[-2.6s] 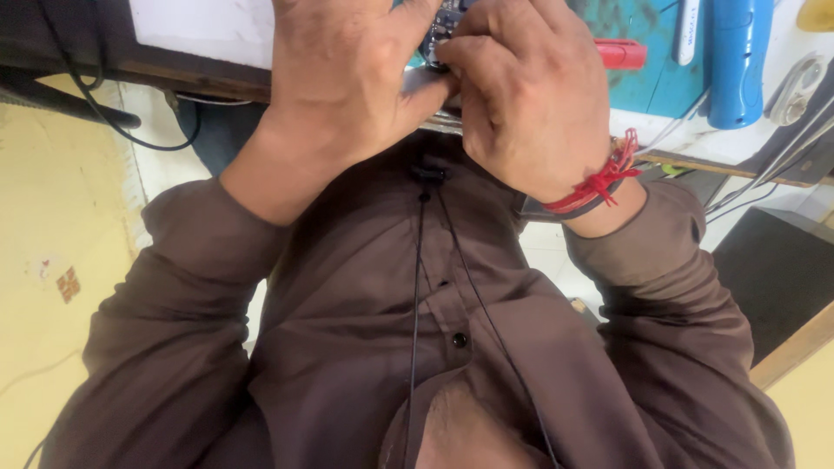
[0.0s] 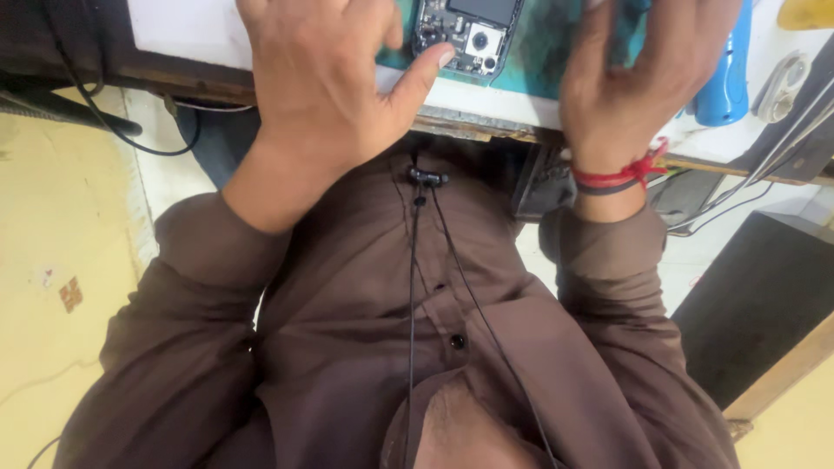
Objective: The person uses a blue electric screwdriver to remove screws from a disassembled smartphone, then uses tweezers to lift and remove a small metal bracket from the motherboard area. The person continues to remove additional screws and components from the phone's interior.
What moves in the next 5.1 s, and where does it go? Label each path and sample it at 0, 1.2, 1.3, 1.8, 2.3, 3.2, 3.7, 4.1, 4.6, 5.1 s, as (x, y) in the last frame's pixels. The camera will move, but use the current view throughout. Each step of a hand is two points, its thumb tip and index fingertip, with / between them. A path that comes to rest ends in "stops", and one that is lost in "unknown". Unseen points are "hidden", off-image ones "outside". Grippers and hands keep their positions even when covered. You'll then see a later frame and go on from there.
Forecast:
opened blue smartphone: (467, 20) (473, 19) (473, 19) (472, 17) (476, 16) (521, 34) (508, 37) (497, 41) (474, 36) (435, 36)

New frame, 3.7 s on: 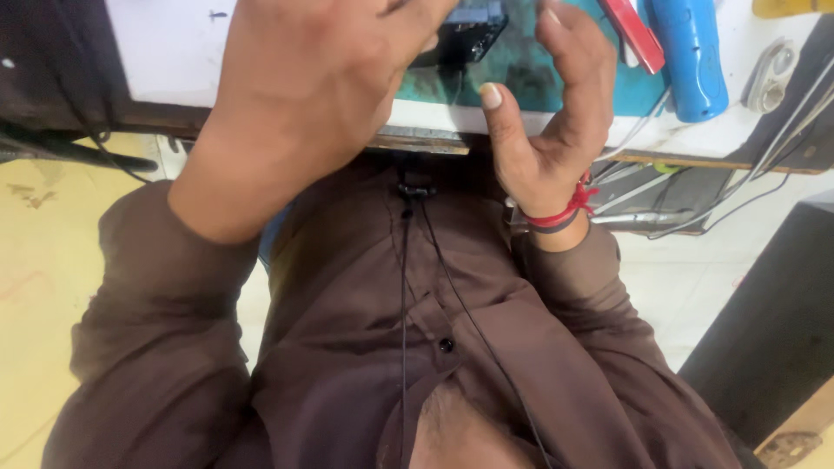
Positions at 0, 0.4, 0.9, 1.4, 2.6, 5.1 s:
opened blue smartphone: (442, 47) (429, 51) (409, 49) (374, 55) (378, 60) (479, 3)
right hand: (485, 85)/(543, 21) (456, 74)/(503, 37) (465, 83)/(502, 70) (466, 116)/(487, 115) (463, 134)/(474, 134) (509, 8)/outside

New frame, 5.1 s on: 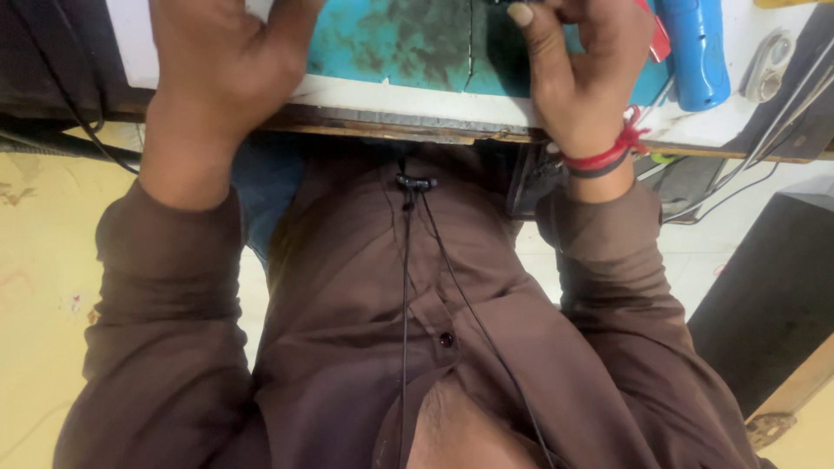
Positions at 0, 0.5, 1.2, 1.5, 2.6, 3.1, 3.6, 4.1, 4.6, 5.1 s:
opened blue smartphone: (502, 3) (327, 8) (280, 3) (294, 6) (348, 19) (363, 24) (368, 30) (376, 33) (384, 39) (434, 87)
left hand: (283, 14)/outside (255, 24)/(272, 8) (259, 5)/(251, 3) outside (303, 25)/(273, 32) (314, 35)/(286, 37) (313, 40)/(295, 39) (322, 54)/(302, 43) (343, 79)/(320, 67) (396, 141)/(397, 77)
right hand: (530, 8)/outside (556, 6)/outside (494, 59)/(514, 34) (420, 144)/(441, 35) (521, 9)/outside outside outside outside outside (545, 9)/(558, 7)

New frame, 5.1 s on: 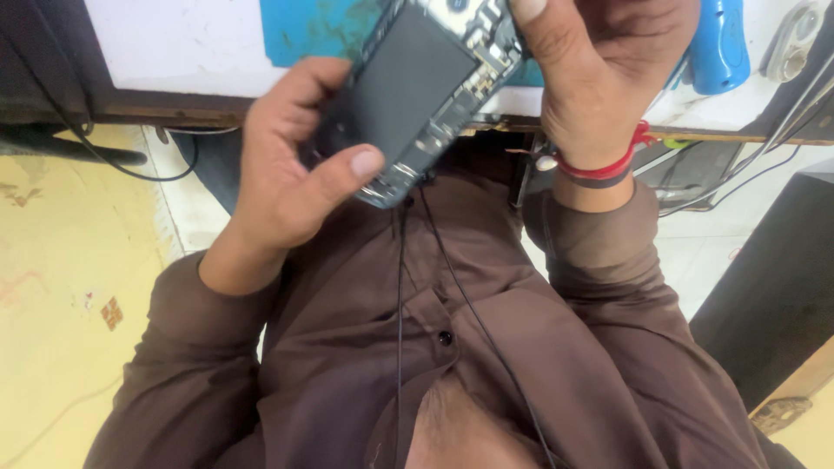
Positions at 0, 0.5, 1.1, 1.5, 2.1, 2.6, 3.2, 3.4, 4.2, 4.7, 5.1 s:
opened blue smartphone: (410, 89) (439, 121) (443, 120) (443, 118) (441, 112) (444, 114) (443, 114) (444, 115) (452, 121) (450, 111) (446, 110)
left hand: (373, 148)/(371, 80) (428, 135)/(427, 115) (425, 135)/(430, 113) (428, 135)/(429, 109) (433, 138)/(424, 100) (429, 136)/(422, 106) (431, 136)/(422, 110) (434, 138)/(424, 112) (438, 141)/(435, 109) (435, 145)/(424, 110) (433, 147)/(422, 106)
right hand: outside (492, 40)/(516, 40) (559, 15)/(534, 20) (521, 46)/(526, 33) (508, 48)/(526, 24) (503, 52)/(519, 26) (507, 51)/(521, 20) (495, 45)/(517, 32) (488, 48)/(517, 48) (473, 167)/(539, 92) (434, 165)/(496, 40)

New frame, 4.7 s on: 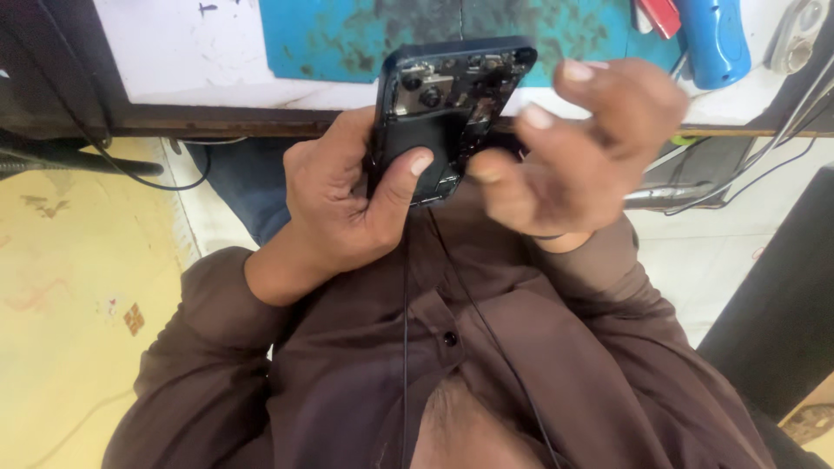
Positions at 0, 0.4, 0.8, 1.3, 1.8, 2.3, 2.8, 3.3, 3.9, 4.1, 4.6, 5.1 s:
opened blue smartphone: (437, 120) (432, 118) (480, 88) (559, 85) (532, 89) (502, 127) (483, 140) (484, 140) (477, 137) (474, 141) stops
left hand: (423, 153)/(411, 119) (420, 155)/(409, 116) (449, 161)/(441, 99) (549, 242)/(550, 101) (522, 211)/(529, 112) (397, 82)/(417, 53) (395, 62)/(442, 66) (391, 60)/(452, 61) (384, 62)/(446, 64) (389, 62)/(448, 72) (387, 61)/(445, 63) (376, 55)/(438, 62)
right hand: (460, 173)/(520, 99) (422, 172)/(477, 50) (457, 232)/(535, 50) (642, 122)/(535, 1) (625, 113)/(515, 22) (618, 116)/(482, 49) (587, 116)/(436, 89) (582, 115)/(440, 93) (573, 129)/(492, 44) (582, 161)/(495, 46) (554, 154)/(437, 81) (560, 131)/(424, 90)

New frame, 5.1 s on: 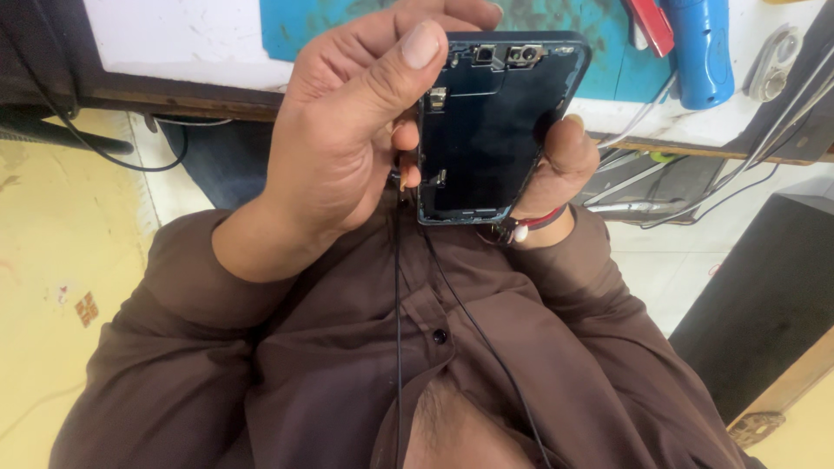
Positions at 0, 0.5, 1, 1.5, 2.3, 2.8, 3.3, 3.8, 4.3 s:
opened blue smartphone: (493, 130) (488, 131) (475, 116) (444, 126) (442, 135) (445, 142) (463, 200) stops
left hand: (418, 34)/(471, 50) (412, 35)/(470, 54) (415, 120)/(440, 11) (368, 183)/(484, 49) (370, 166)/(481, 68) (370, 141)/(471, 78) (394, 142)/(485, 117) (405, 137)/(511, 131) (403, 132)/(508, 133)
right hand: (582, 128)/(442, 81) (566, 143)/(447, 80) (439, 192)/(478, 89) (395, 172)/(457, 96) (390, 181)/(462, 84) (399, 210)/(496, 81) (492, 105)/(491, 70) (488, 101)/(490, 91) (498, 129)/(499, 86)

